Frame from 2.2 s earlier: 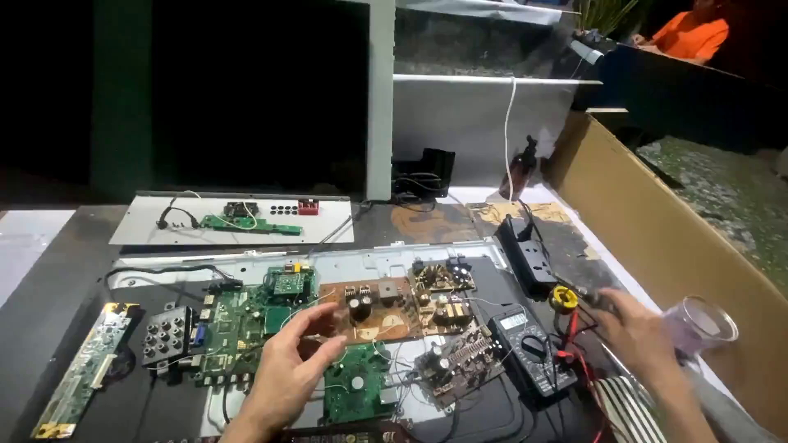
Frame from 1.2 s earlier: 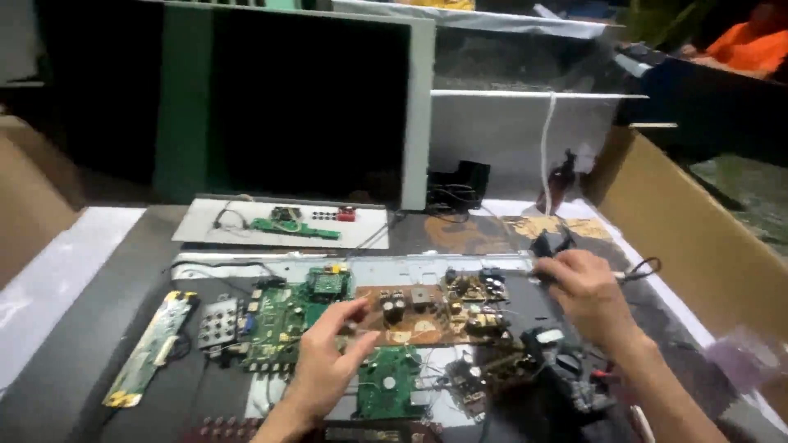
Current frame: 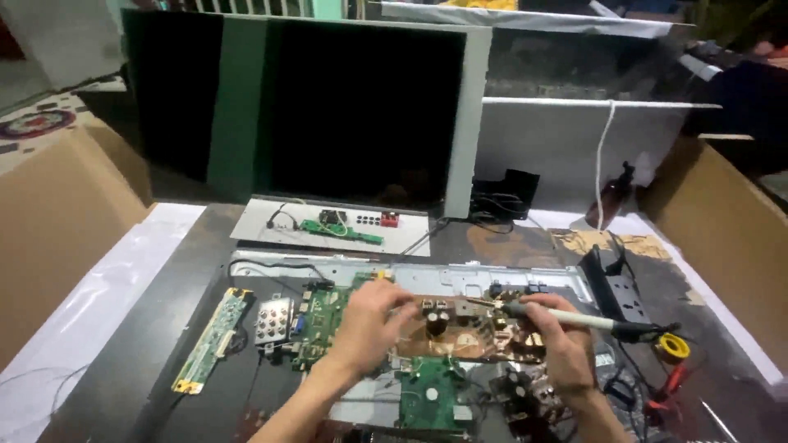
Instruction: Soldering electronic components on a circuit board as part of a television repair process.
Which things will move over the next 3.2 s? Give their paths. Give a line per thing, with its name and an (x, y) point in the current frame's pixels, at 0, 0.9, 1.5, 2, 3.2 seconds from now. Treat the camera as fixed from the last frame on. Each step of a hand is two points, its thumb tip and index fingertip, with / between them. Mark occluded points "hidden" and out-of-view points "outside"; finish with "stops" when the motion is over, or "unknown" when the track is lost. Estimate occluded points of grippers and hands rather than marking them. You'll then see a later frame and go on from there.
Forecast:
white soldering iron: (554, 315) (547, 338) (535, 341) stops
left hand: (416, 308)/(416, 305) (417, 342)/(408, 343) (416, 358)/(410, 347) (409, 344)/(399, 349) (407, 344)/(396, 350)
right hand: (532, 305)/(521, 304) (518, 329)/(513, 339) (514, 328)/(508, 339) (518, 329)/(509, 336) (518, 334)/(508, 337)

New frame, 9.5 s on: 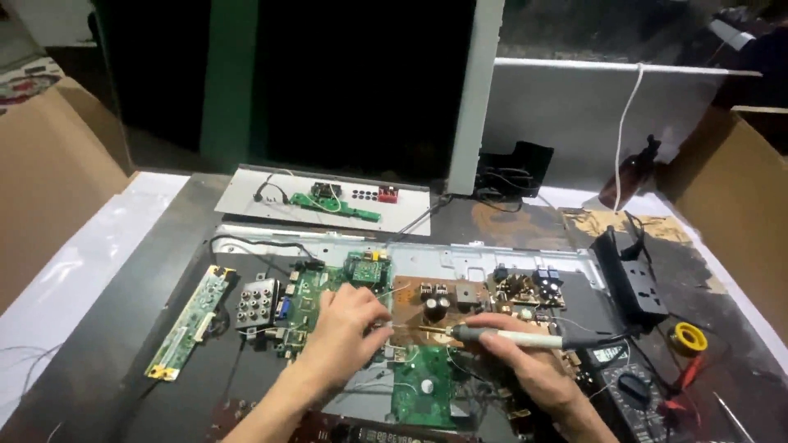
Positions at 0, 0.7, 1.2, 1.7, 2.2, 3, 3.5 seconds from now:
left hand: (395, 331)/(391, 326) (388, 321)/(379, 336) (390, 321)/(382, 334) stops

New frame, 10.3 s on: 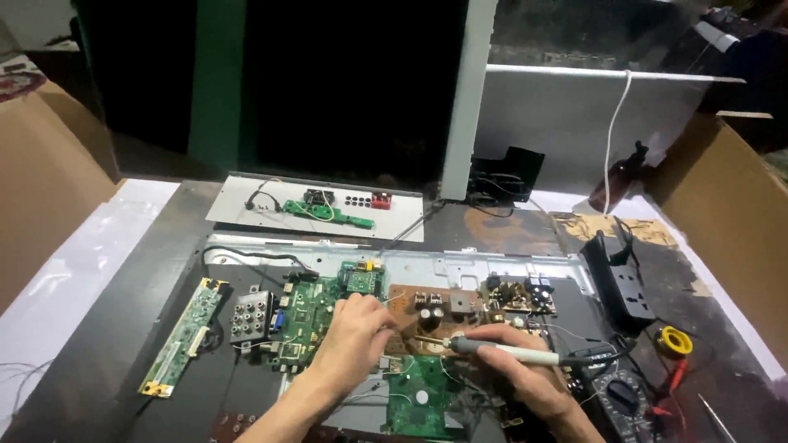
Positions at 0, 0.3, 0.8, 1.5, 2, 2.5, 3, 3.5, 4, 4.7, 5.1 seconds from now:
white soldering iron: (497, 349) (494, 355) (487, 362) (481, 372) (483, 370) stops
left hand: (391, 333)/(392, 325) (400, 343)/(390, 338) (394, 334)/(385, 339) stops
right hand: (482, 347)/(465, 339) (478, 356)/(463, 341) (470, 364)/(457, 350) (459, 371)/(449, 351) (463, 367)/(453, 349) (465, 365)/(455, 351) stops

